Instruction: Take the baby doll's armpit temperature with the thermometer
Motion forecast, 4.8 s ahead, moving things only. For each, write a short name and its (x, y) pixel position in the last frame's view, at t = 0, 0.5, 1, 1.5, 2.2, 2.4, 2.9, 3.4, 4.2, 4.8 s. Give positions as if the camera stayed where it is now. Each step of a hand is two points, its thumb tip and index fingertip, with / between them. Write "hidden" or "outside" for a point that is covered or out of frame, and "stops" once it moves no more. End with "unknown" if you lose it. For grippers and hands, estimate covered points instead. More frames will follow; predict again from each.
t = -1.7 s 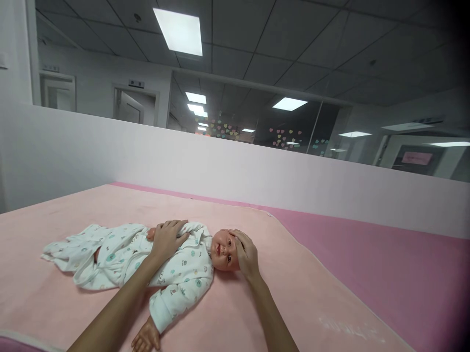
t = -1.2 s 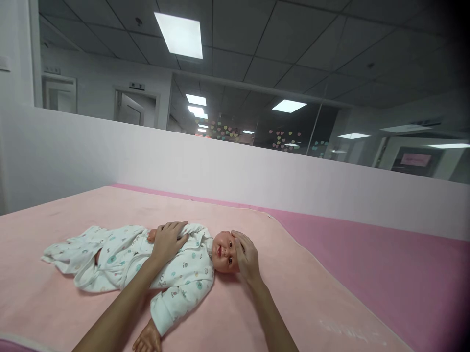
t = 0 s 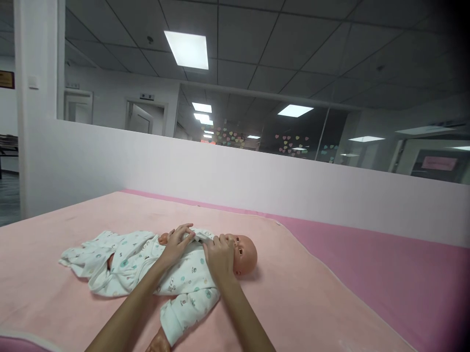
thermometer with blue cap: hidden hidden (216, 239) (219, 237) (245, 293) (252, 307) stops
left hand: (194, 232)/(194, 237) (196, 237)/(197, 242) (197, 244)/(201, 235) (199, 240)/(201, 225) (209, 253)/(214, 247) (205, 251)/(211, 243) (205, 251)/(209, 242) (206, 252)/(209, 242) (203, 248)/(209, 244) (201, 248)/(206, 249)
right hand: (208, 243)/(208, 247) (216, 240)/(212, 243) (240, 237)/(235, 234) (244, 242)/(238, 238) (246, 285)/(244, 296) (213, 253)/(207, 252) (211, 256)/(206, 250) (212, 253)/(208, 250) (209, 250)/(207, 244) (211, 251)/(207, 244)

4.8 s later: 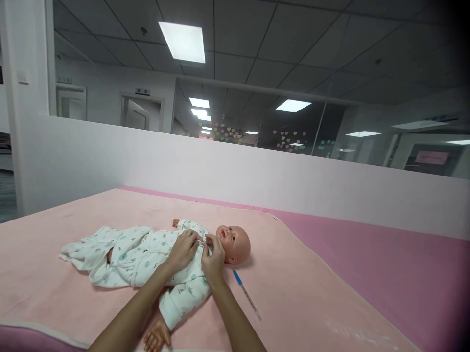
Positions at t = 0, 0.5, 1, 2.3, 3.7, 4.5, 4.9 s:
left hand: (199, 241)/(203, 242) (196, 243)/(203, 243) (196, 244)/(201, 240) (200, 241)/(199, 230) (183, 237)/(186, 241) (186, 241)/(189, 242) (184, 242)/(189, 242)
right hand: (208, 243)/(204, 237) (209, 242)/(207, 239) (210, 242)/(206, 244) (203, 250)/(197, 238) (190, 244)/(189, 245) (191, 241)/(189, 242) (191, 241)/(186, 242)

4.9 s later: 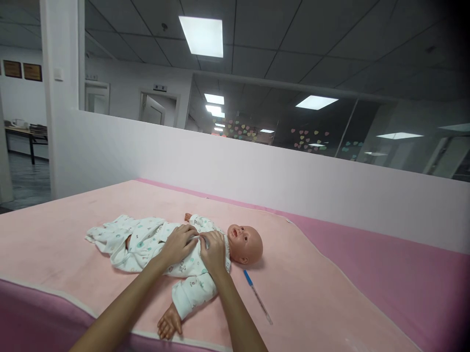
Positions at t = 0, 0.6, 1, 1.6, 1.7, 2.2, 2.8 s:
left hand: (197, 238)/(201, 238) (197, 235)/(200, 239) (192, 241)/(200, 236) (188, 230)/(192, 237) (182, 227)/(187, 237) (178, 243)/(186, 239) (177, 240)/(181, 244)
right hand: (203, 237)/(198, 237) (205, 237)/(200, 237) (207, 238)/(201, 238) (204, 240)/(198, 238) (202, 239)/(195, 237) (192, 239)/(191, 242) (195, 237)/(192, 240)

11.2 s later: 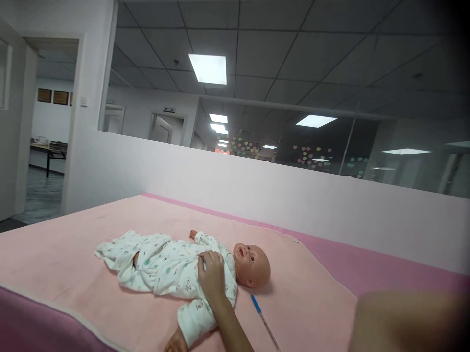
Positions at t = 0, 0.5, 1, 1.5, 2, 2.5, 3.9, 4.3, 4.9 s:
thermometer with blue cap: (264, 321) (264, 321) (264, 321) (261, 324) (279, 279) (281, 285) (264, 324) stops

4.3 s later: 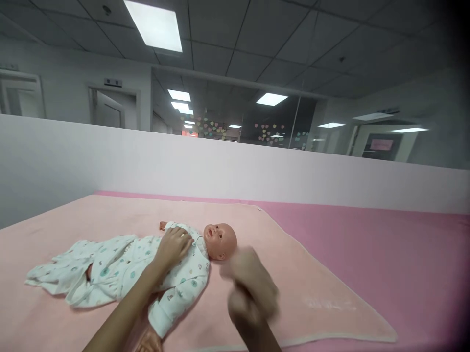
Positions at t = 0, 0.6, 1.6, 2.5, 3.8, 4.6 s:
left hand: (191, 240)/(191, 241) (190, 241)/(191, 244) (191, 239)/(194, 240) (173, 247)/(171, 249) (166, 246)/(170, 243) (150, 254)/(151, 256)
right hand: (206, 234)/(199, 239) (197, 245)/(188, 242) (194, 243)/(187, 238) (193, 248)/(185, 242) (190, 253)/(183, 254) (191, 252)/(187, 256)

